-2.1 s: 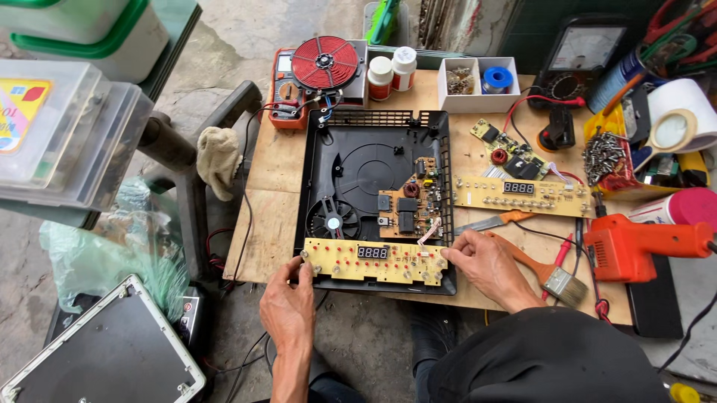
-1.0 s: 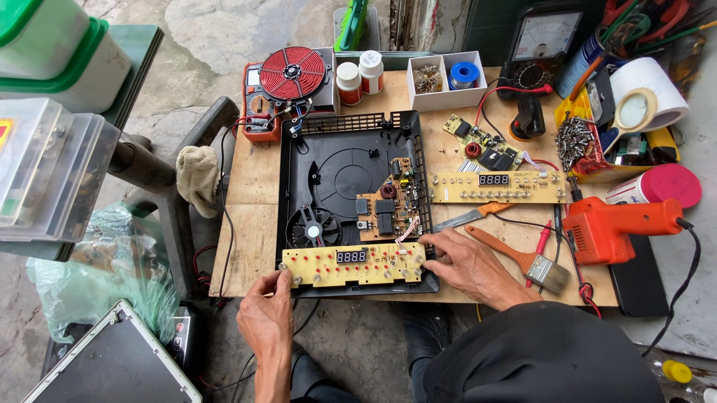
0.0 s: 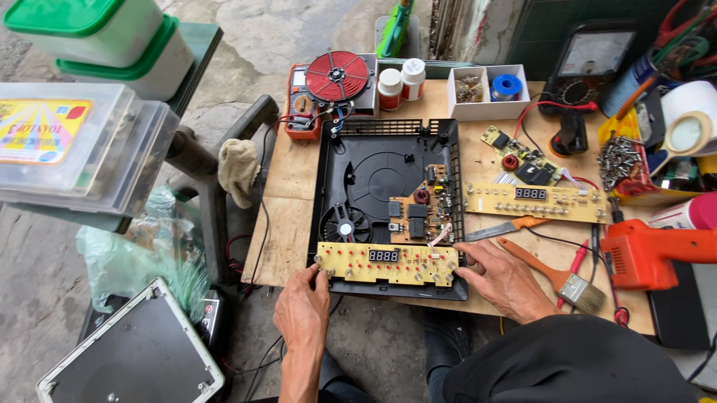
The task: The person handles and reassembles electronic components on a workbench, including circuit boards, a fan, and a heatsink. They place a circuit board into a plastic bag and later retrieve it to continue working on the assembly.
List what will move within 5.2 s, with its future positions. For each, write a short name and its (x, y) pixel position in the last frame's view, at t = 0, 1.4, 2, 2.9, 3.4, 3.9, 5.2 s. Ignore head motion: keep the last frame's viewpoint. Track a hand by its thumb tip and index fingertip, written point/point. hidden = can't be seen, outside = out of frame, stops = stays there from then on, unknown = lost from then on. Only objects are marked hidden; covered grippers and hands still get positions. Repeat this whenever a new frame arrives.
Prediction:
yellow display board with red LEDs: (385, 264) (390, 271) (389, 274) (392, 275) (383, 279) (383, 279) (390, 271)
left hand: (323, 273)/(317, 265) (319, 283)/(317, 273) (322, 289)/(318, 283) (320, 290)/(315, 274) (258, 286)/(258, 266) (399, 309)/(399, 313) (361, 284)/(368, 295)
right hand: (460, 273)/(454, 243) (464, 282)/(456, 253) (466, 286)/(457, 255) (467, 286)/(462, 257) (503, 280)/(516, 243) (659, 240)/(662, 220) (449, 266)/(458, 250)

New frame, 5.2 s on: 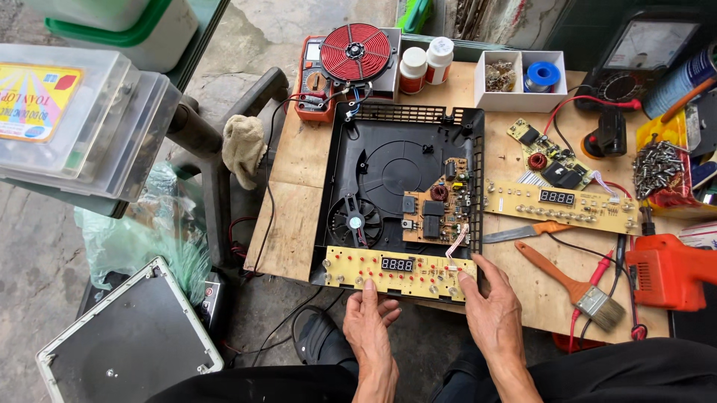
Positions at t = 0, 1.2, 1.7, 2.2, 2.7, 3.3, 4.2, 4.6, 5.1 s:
left hand: (366, 284)/(373, 296) (377, 276)/(379, 278) (378, 278)/(378, 277) (362, 289)/(384, 301) (440, 262)/(439, 241) (383, 230)/(380, 219) (407, 230)/(398, 221) (400, 233)/(402, 225) (396, 236)/(402, 232)
right hand: (463, 274)/(472, 256) (468, 294)/(481, 279) (485, 281)/(485, 272) (475, 279)/(475, 269) (472, 275)/(474, 262) (463, 238)/(469, 219) (466, 200)/(474, 185) (457, 177)/(468, 163) (457, 186)/(454, 155)

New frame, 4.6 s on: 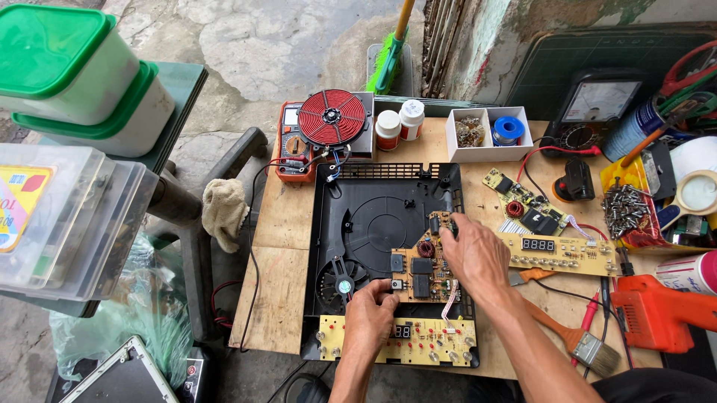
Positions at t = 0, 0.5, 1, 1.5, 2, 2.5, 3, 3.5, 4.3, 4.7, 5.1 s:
yellow display board with red LEDs: (399, 340) (399, 340) (399, 340) (399, 340) (398, 343) (405, 353) (406, 359) (405, 352) stops
brown circuit board with copper coil: (425, 264) (424, 271) (422, 279) (420, 281) (436, 260) (492, 270) (502, 308) (498, 302) (495, 301) (494, 300) (473, 290)
left hand: (393, 294)/(394, 284) (389, 298)/(395, 293) (386, 307)/(387, 306) (384, 308)/(387, 305) (418, 338)/(391, 314) (399, 357)/(403, 340) (421, 376)/(409, 355) (425, 370)/(411, 342) (429, 369)/(411, 337) stops
right hand: (443, 232)/(452, 216) (445, 243)/(438, 211) (436, 249)/(435, 219) (429, 252)/(433, 226) (457, 237)/(468, 205) (523, 257)/(559, 238) (542, 299)/(576, 281) (537, 295)/(572, 272) (534, 293)/(566, 269) (530, 292)/(566, 265) (506, 271)/(529, 240)

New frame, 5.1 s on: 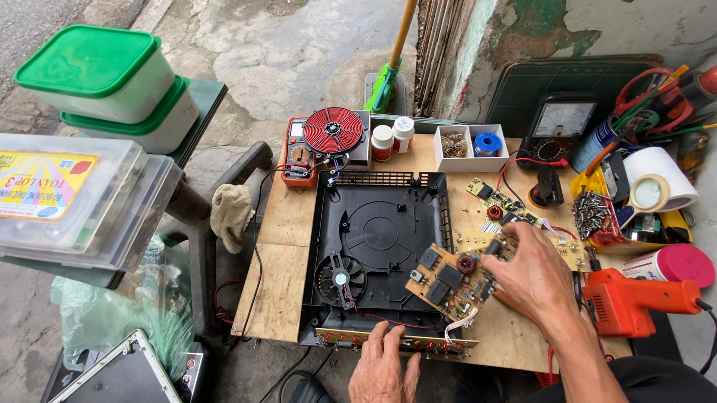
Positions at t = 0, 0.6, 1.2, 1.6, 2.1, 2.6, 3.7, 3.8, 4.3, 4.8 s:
yellow display board with red LEDs: (398, 341) (394, 331) stops
brown circuit board with copper coil: (456, 278) (402, 277) (405, 272) stops
yellow display board with springs: (518, 251) (518, 251) (518, 251) (518, 251) (519, 251) (522, 247) (529, 297) (530, 303) (531, 296) (531, 296)
circuit board with silver heatsink: (503, 209) (503, 209) (503, 209) (503, 209) (503, 209) (503, 209) (503, 209) (503, 209) (507, 229) (504, 227)
left hand: (420, 359)/(402, 327) (419, 344)/(396, 305) (415, 336)/(394, 300) stops
right hand: (483, 258)/(503, 232) (411, 248)/(412, 222) (415, 252)/(415, 221) (496, 261)/(503, 222) (521, 263)/(520, 238) (519, 270)/(528, 246) (542, 301)/(506, 284) (560, 305)/(506, 278) (525, 247)/(531, 230) (508, 238)/(528, 222)

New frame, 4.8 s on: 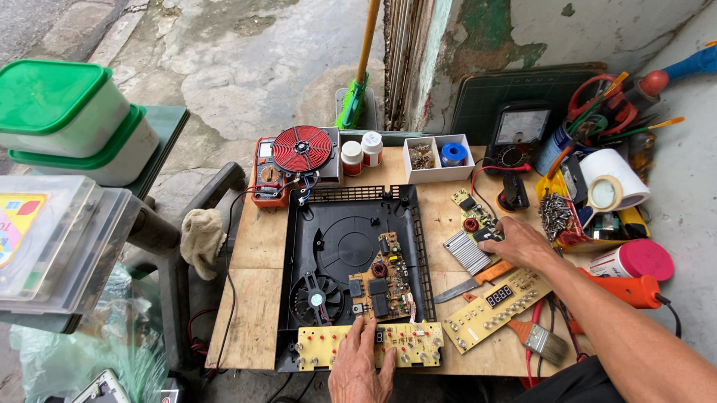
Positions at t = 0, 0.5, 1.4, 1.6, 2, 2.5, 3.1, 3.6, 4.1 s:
yellow display board with red LEDs: (370, 346) (372, 347) (371, 348) (371, 348) (375, 360) stops
left hand: (394, 350)/(372, 318) (395, 349)/(374, 318) (394, 350)/(373, 318) (393, 350)/(373, 319) (392, 342)/(369, 310) (371, 305)/(350, 287) (373, 319)/(354, 289) stops
right hand: (479, 244)/(498, 227) (484, 246)/(502, 238) (482, 247)/(499, 234) (482, 248)/(498, 235) (481, 248)/(492, 230) (413, 285)/(413, 271) (412, 295)/(420, 282) (416, 297)/(419, 288) (419, 290)/(419, 283)

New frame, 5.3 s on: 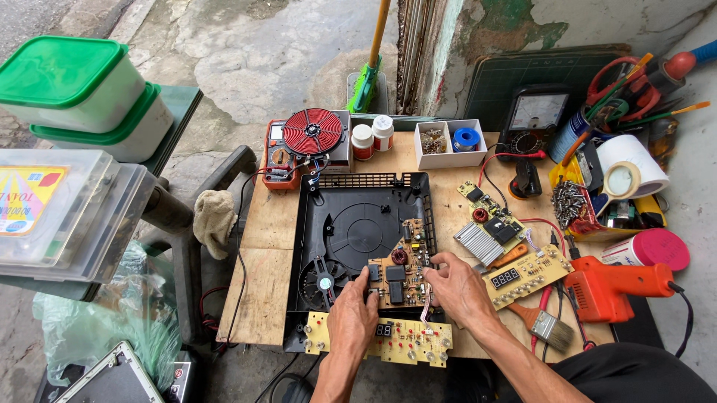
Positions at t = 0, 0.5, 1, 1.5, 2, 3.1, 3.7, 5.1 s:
brown circuit board with copper coil: (399, 273) (398, 272) (396, 273) (395, 274) (391, 275) (389, 258) (350, 286) (348, 293)
left hand: (375, 293)/(364, 268) (369, 292)/(363, 268) (294, 308)/(296, 294) (320, 334)/(305, 321) (308, 323)/(305, 320) (326, 328)/(319, 324) (324, 319)/(324, 317) (329, 317)/(327, 317)
right hand: (425, 268)/(430, 263) (422, 274)/(427, 264) (446, 293)/(440, 293) (409, 276)/(420, 256) (392, 276)/(397, 252) (388, 266)/(395, 251) (358, 300)/(357, 281) (371, 302)/(360, 286)

